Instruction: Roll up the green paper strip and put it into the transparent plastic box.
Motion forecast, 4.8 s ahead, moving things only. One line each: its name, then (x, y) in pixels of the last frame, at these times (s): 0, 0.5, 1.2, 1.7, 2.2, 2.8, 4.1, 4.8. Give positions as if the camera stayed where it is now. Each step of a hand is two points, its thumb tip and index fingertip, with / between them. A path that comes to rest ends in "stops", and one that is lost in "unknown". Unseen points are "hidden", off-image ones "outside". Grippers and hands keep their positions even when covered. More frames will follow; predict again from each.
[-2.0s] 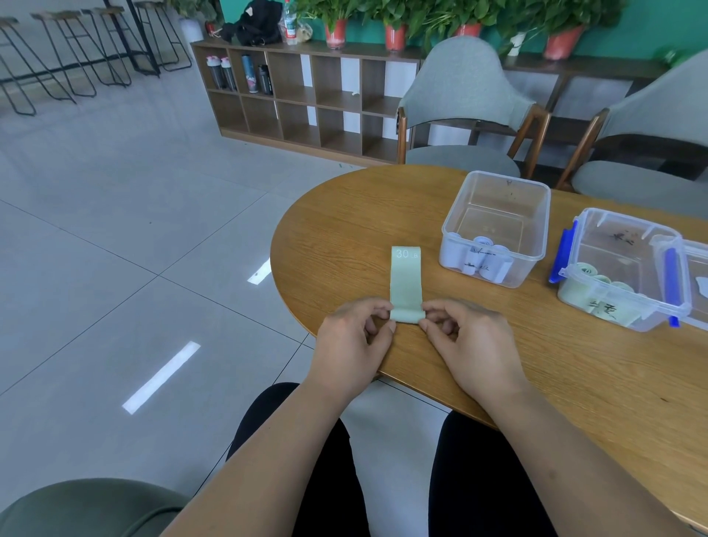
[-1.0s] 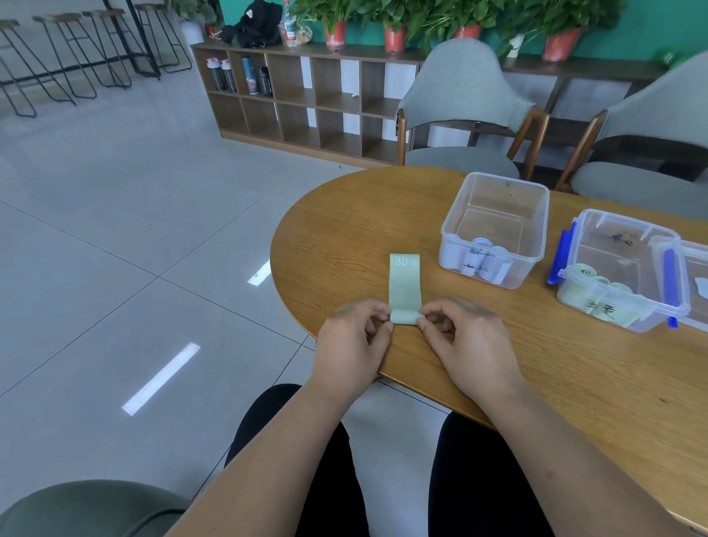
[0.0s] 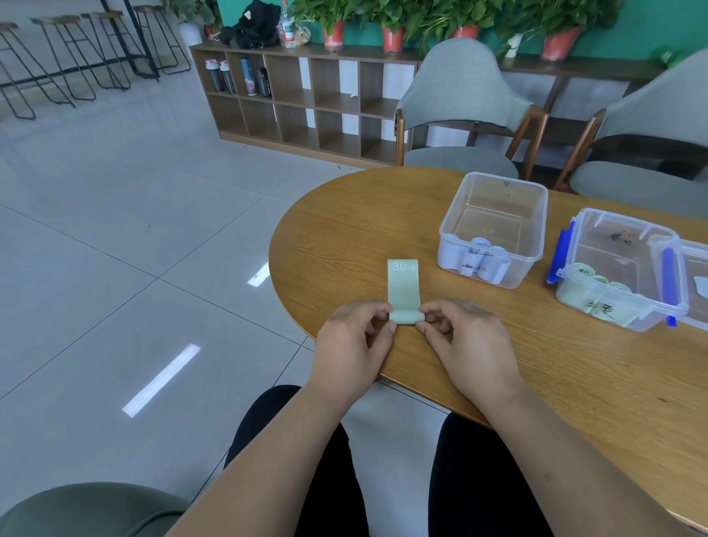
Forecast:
green paper strip: (404, 293) (407, 295) (406, 296) (406, 298) (408, 300) (408, 302) (410, 306) (411, 307)

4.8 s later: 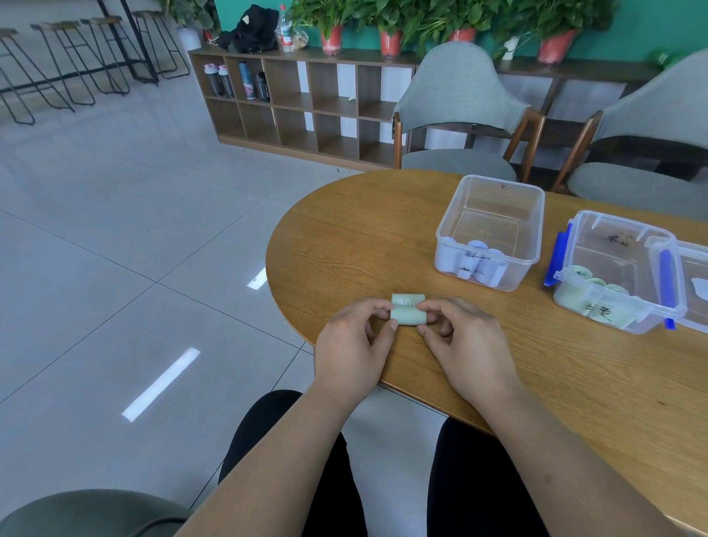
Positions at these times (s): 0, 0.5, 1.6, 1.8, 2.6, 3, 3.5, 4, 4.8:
green paper strip: (408, 311) (409, 314) (410, 313) (407, 316) (415, 311) (487, 302) (626, 272) (661, 254) (652, 294)
left hand: (394, 323)/(393, 306) (395, 323)/(394, 307) (398, 329)/(400, 302) (395, 325)/(399, 303) (407, 323)/(413, 297) (483, 318)/(493, 284) (626, 283)/(623, 256) (666, 259)/(657, 237) (625, 305)/(644, 285)
right hand: (421, 330)/(420, 308) (423, 325)/(419, 307) (421, 321)/(420, 305) (418, 321)/(419, 304) (425, 316)/(424, 303) (493, 305)/(492, 292) (644, 274)/(638, 264) (681, 247)/(670, 233) (666, 291)/(641, 283)

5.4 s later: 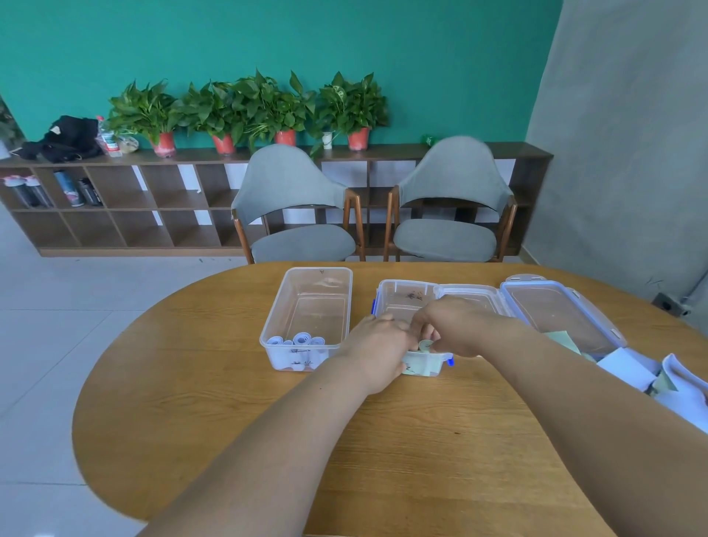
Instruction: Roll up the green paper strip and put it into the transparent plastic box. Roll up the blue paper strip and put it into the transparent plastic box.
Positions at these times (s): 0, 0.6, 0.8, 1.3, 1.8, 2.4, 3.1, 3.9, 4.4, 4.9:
blue paper strip: (627, 369) (627, 369) (627, 369) (627, 369) (627, 369) (627, 369) (606, 386) (590, 388) (600, 375) (598, 349)
left hand: (404, 358)/(415, 340) (402, 362)/(413, 344) (401, 361)/(413, 344) (401, 359)/(411, 339) (412, 353)/(423, 329) (503, 379)/(513, 347) (566, 399)/(569, 385) (550, 384)/(571, 376) (564, 372)/(578, 352) (571, 323)/(561, 314)
right hand: (436, 347)/(417, 340) (433, 343)/(414, 336) (433, 344)/(419, 339) (434, 333)/(424, 341) (445, 324)/(431, 326) (551, 354)/(531, 351) (631, 388)/(616, 389) (583, 392)/(592, 392) (596, 375)/(585, 369) (576, 320)/(586, 322)

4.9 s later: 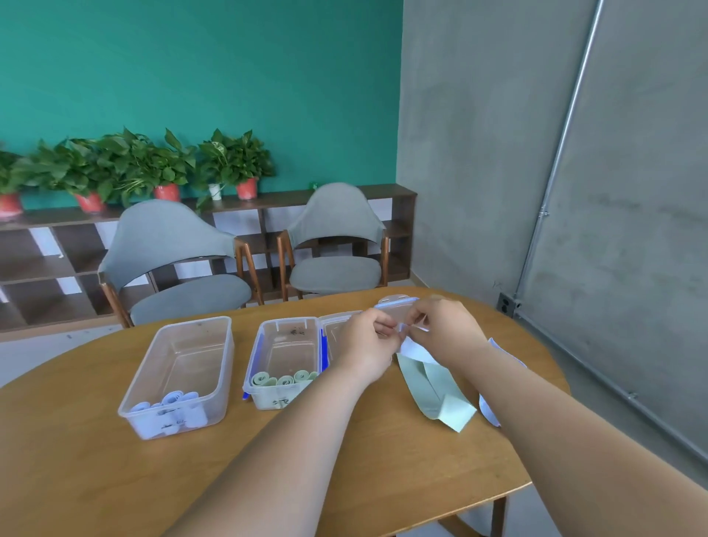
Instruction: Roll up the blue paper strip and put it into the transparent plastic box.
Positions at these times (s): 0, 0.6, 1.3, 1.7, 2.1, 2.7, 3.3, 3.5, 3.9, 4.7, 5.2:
blue paper strip: (412, 347) (319, 410) (14, 536) outside outside outside outside outside outside outside outside
left hand: (400, 330)/(394, 325) (310, 310)/(308, 306) (86, 395)/(85, 394) outside outside (1, 522)/(9, 503) outside/(15, 533) (5, 536)/(7, 509) (3, 527)/(11, 501) outside/(6, 505) outside
right hand: (404, 327)/(409, 327) (329, 316)/(329, 305) (110, 355)/(108, 357) (18, 361)/(5, 354) (30, 351)/(40, 337) (70, 502)/(86, 507) (61, 532)/(51, 528) outside/(42, 527) (45, 503)/(48, 473) (42, 479)/(44, 471) (37, 487)/(34, 469)

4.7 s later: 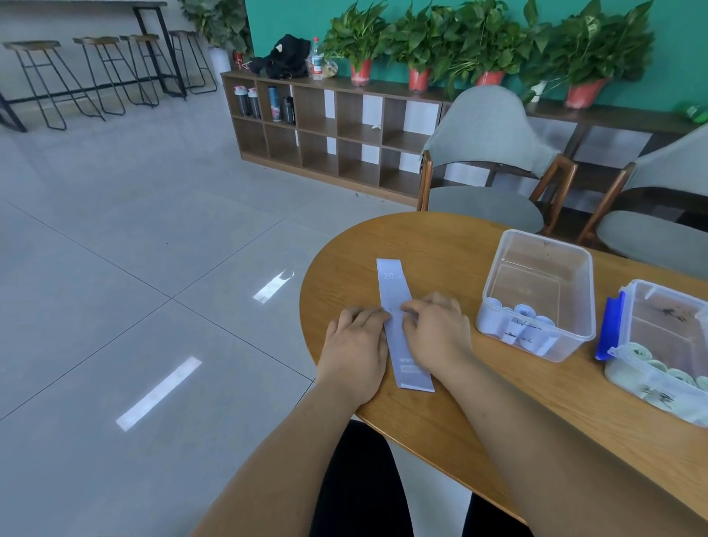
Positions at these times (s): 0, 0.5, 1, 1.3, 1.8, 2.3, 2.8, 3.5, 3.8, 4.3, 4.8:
blue paper strip: (399, 323) (395, 324) (420, 337) (425, 340) (431, 343) (432, 344) (430, 342) stops
left hand: (381, 330)/(387, 316) (377, 323)/(379, 297) (399, 322)/(394, 300) (400, 333)/(395, 311) (414, 372)/(424, 349) (426, 415)/(428, 401) (422, 402)/(428, 400) (423, 403)/(426, 400) (423, 399)/(426, 397) (421, 395)/(423, 397) (423, 399)/(424, 390)
right hand: (409, 313)/(404, 306) (406, 317)/(401, 301) (446, 335)/(438, 317) (450, 341)/(437, 320) (458, 370)/(447, 354) (454, 421)/(450, 412) (451, 407)/(449, 403) (449, 399)/(445, 396) (448, 404)/(448, 399) (448, 398)/(444, 393) (448, 401)/(446, 392)

